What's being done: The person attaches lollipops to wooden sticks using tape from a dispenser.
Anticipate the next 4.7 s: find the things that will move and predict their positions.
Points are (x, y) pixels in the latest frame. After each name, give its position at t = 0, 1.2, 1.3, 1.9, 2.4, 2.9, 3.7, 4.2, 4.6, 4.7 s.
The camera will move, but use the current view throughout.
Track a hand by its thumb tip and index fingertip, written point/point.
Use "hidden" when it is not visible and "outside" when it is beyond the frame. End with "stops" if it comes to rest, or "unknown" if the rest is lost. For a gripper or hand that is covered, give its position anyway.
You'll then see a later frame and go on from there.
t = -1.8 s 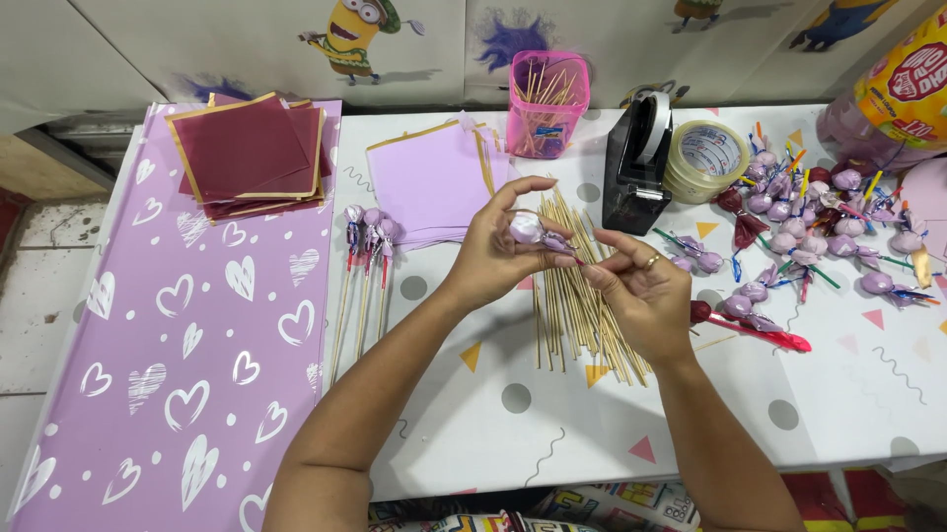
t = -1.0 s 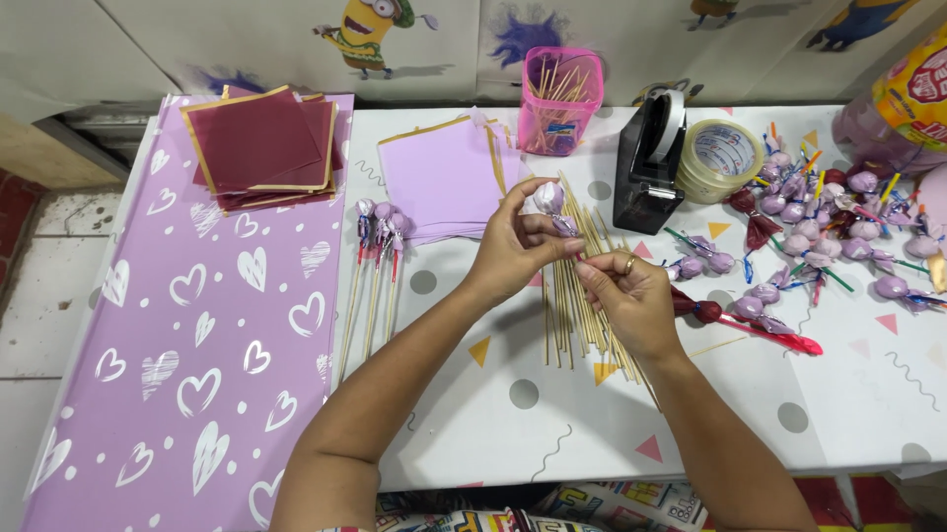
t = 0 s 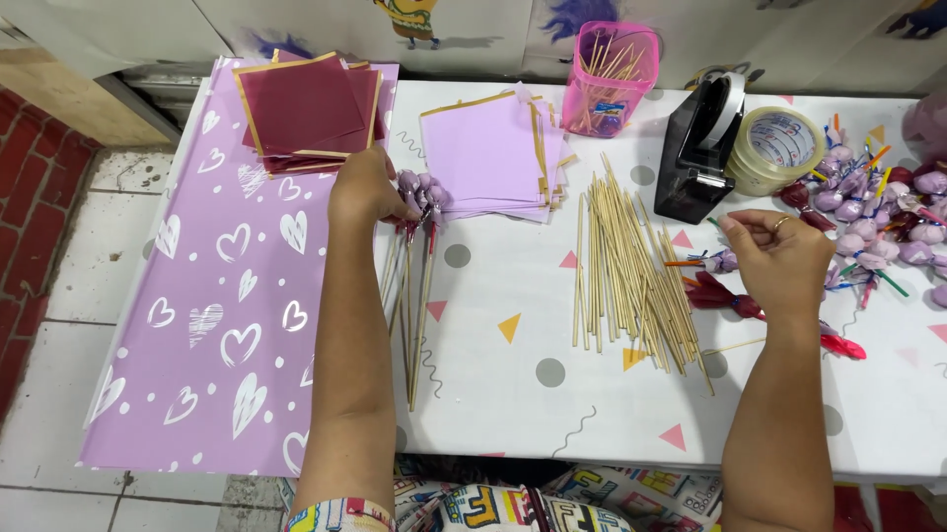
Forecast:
purple lollipop with orange stem: (715, 262) (662, 264) (644, 254) (569, 167) (577, 172) (578, 173) (577, 171) (569, 171) (541, 155) (540, 155)
thin wooden stick: hidden hidden hidden (685, 289) (693, 281) (684, 292) (678, 221) (695, 208) (641, 252) (640, 253)
left hand: (414, 224)/(389, 182) (641, 253)/(638, 215) (632, 270)/(641, 222) (570, 164)/(561, 147) (580, 173)/(571, 153) (584, 176)/(575, 156) (582, 174)/(573, 156) (570, 168)/(565, 158) (574, 179)/(523, 133) (574, 178)/(521, 133)
right hand: (728, 218)/(734, 216) (663, 265)/(659, 245) (633, 265)/(637, 238) (672, 256)/(685, 249) (684, 240)/(685, 243) (658, 276)/(682, 277) (672, 232)/(668, 227) (683, 224)/(671, 214) (634, 247)/(625, 242) (634, 248)/(625, 245)

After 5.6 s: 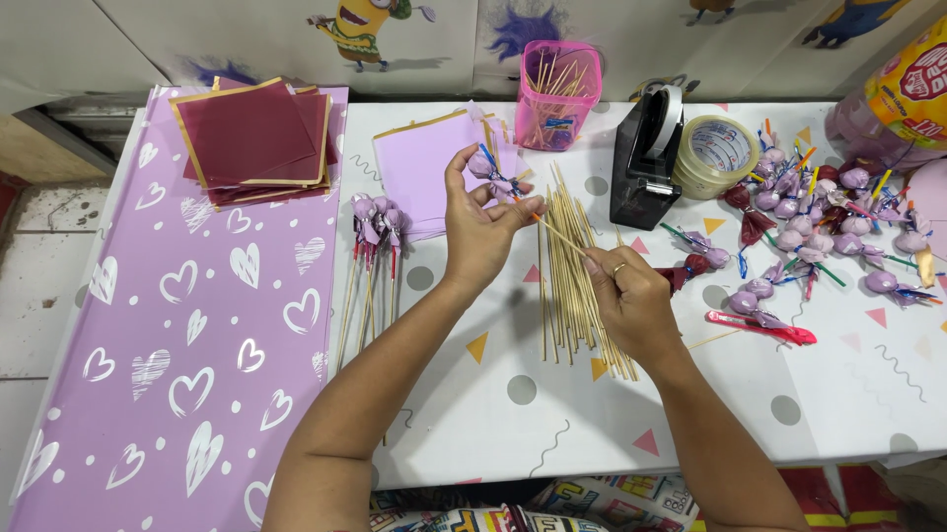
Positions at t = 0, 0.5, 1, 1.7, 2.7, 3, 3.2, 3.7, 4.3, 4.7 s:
purple lollipop with orange stem: (496, 179) (522, 202) (531, 211) (536, 214) (529, 185) (534, 187) (536, 188) (541, 189) (547, 199) (553, 205)
thin wooden stick: (598, 265) (639, 304) (648, 314) (636, 315) (565, 328) (566, 331) (567, 331) (574, 332) (563, 341) (557, 351)
piece of clear tape: hidden hidden hidden hidden (664, 176) (668, 172) (672, 184) (640, 241) (596, 257) (564, 270)
left hand: (535, 201)/(474, 151) (565, 225)/(505, 172) (574, 237)/(517, 180) (575, 243)/(527, 180) (542, 217)/(535, 194) (545, 221)/(540, 198) (548, 219)/(544, 199) (553, 229)/(546, 201) (552, 231)/(550, 207) (556, 240)/(554, 216)
right hand: (588, 257)/(578, 255) (589, 264)/(591, 252) (594, 271)/(597, 269) (594, 273)/(583, 282) (663, 175)/(663, 174) (673, 168)/(672, 172) (680, 180)/(679, 181) (655, 233)/(657, 234) (597, 258)/(599, 265) (571, 277)/(584, 280)

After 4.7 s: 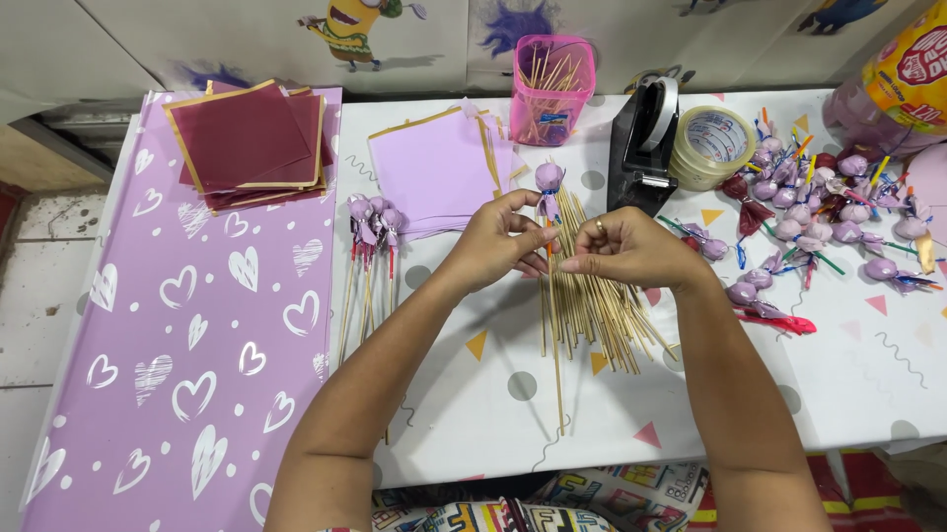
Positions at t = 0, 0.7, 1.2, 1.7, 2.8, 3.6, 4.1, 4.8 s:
purple lollipop with orange stem: (549, 197) (550, 200) (551, 200) (559, 208) (522, 171) (521, 175) (505, 192) (519, 214)
thin wooden stick: (556, 343) (548, 342) (549, 340) (553, 349) (605, 284) (609, 278) (623, 264) (654, 260)
left hand: (552, 232)/(550, 208) (551, 235)/(553, 210) (552, 236)/(552, 214) (555, 277)/(558, 223) (557, 206)/(568, 193) (559, 228)/(558, 219) (557, 206)/(554, 214) (576, 221)/(561, 212)
right hand: (568, 268)/(581, 272) (562, 263)/(585, 264) (554, 261)/(583, 261) (564, 270)/(584, 268) (594, 255)/(589, 245) (592, 250)/(594, 244) (582, 243)/(590, 234) (582, 230)/(582, 231)

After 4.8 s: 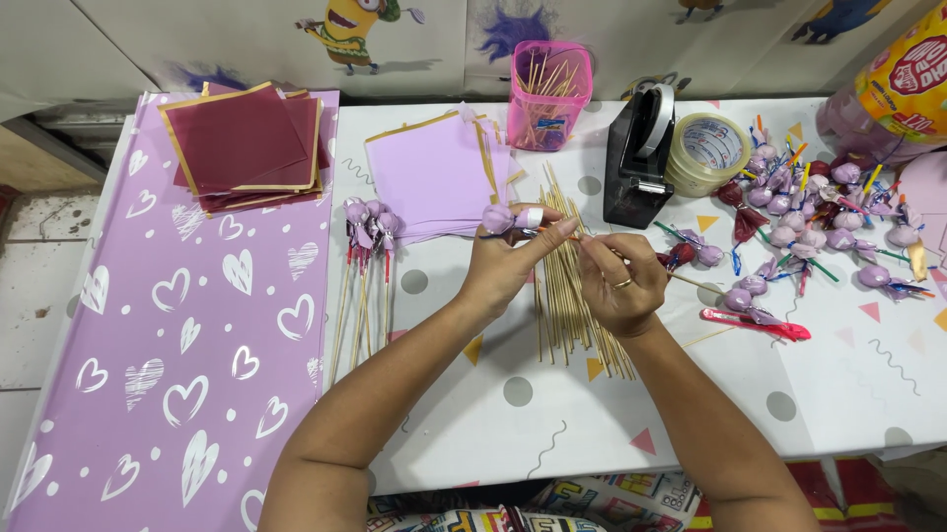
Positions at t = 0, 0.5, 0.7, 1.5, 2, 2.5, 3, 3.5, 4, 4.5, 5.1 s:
purple lollipop with orange stem: (518, 220) (527, 217) (531, 226) (538, 220) (542, 228) (537, 219) (541, 218) (534, 222) (543, 213) (537, 231) (545, 228)
thin wooden stick: (653, 267) (636, 271) (611, 308) (652, 282) (634, 295) (661, 289) (666, 290) (670, 288) (650, 287) (620, 303) (620, 307)
left hand: (575, 228)/(560, 219) (567, 236)/(551, 224) (570, 250)/(560, 231) (578, 239)/(563, 193) (571, 245)/(563, 229) (567, 231)/(549, 217) (577, 236)/(555, 203) (573, 236)/(554, 228) (574, 234)/(561, 201) (581, 252)/(571, 233) (581, 250)/(576, 237)
right hand: (580, 236)/(581, 238) (592, 231)/(587, 235) (579, 246)/(579, 248) (589, 244)/(589, 242) (592, 245)/(585, 240) (602, 241)/(601, 235) (603, 242)/(603, 242) (598, 244)/(594, 245) (596, 243)/(593, 241) (584, 258)/(580, 259) (591, 254)/(588, 253)

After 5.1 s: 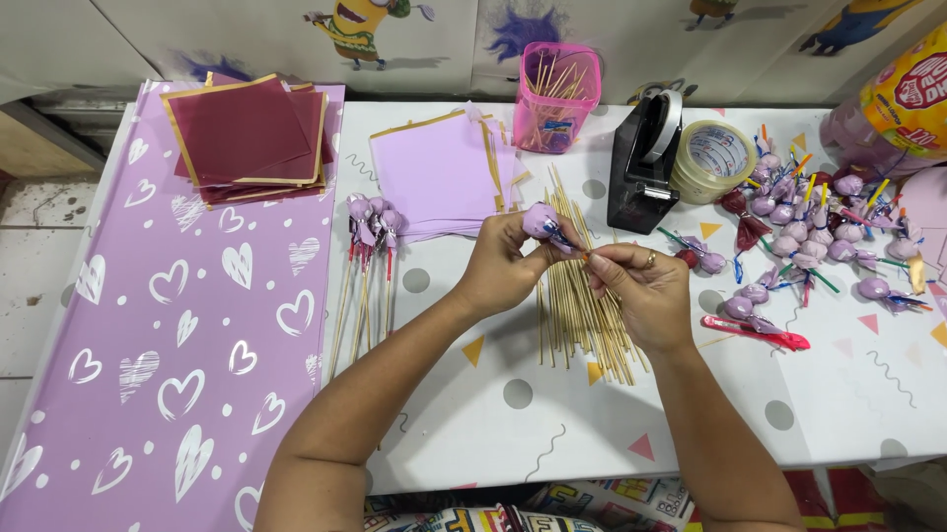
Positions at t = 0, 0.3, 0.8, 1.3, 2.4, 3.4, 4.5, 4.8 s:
purple lollipop with orange stem: (552, 231) (544, 208) (552, 220) (556, 246) (567, 209) (390, 232) (379, 231) (376, 231)
thin wooden stick: (624, 312) (630, 296) (639, 301) (618, 321) (624, 316) (386, 369) (380, 317) (380, 317)
left hand: (587, 254)/(583, 241) (573, 233)/(561, 227) (579, 243)/(565, 232) (582, 264)/(585, 253) (578, 255)/(574, 207) (403, 266)/(369, 218) (434, 206)/(410, 172) (521, 287)/(520, 244)
right hand: (596, 258)/(594, 257) (598, 254)/(593, 244) (585, 254)/(594, 253) (598, 268)/(603, 268) (598, 260)/(595, 261) (584, 260)/(588, 254) (695, 244)/(691, 238) (747, 245)/(722, 231)

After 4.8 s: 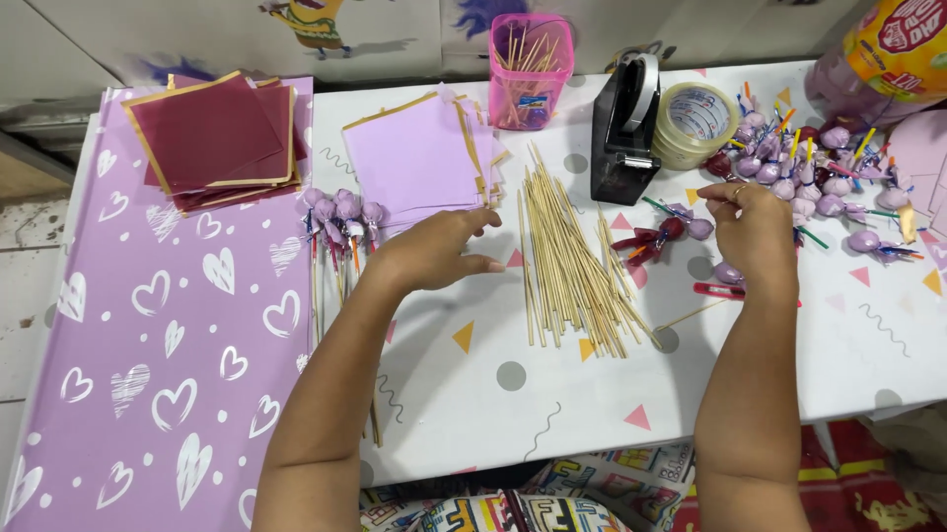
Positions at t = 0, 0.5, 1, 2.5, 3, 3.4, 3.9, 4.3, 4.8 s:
purple lollipop with green stem: (688, 222) (697, 214) (531, 206) (472, 183) (473, 183) (464, 172) (435, 156) stops
thin wooden stick: hidden hidden hidden hidden (605, 252) (575, 217) (567, 227) stops
left hand: (499, 268)/(495, 223) (519, 262)/(506, 224) (536, 218)/(537, 204) (477, 166)/(472, 146) (485, 173)/(474, 148) (488, 180)/(448, 135) (469, 160)/(411, 122) (469, 159)/(412, 125) (482, 167)/(417, 123)
right hand: (726, 205)/(701, 193) (691, 234)/(695, 202) (560, 242)/(573, 209) (572, 246)/(581, 226) (595, 232)/(595, 232) (586, 224)/(582, 223) (570, 230)/(562, 229) stops

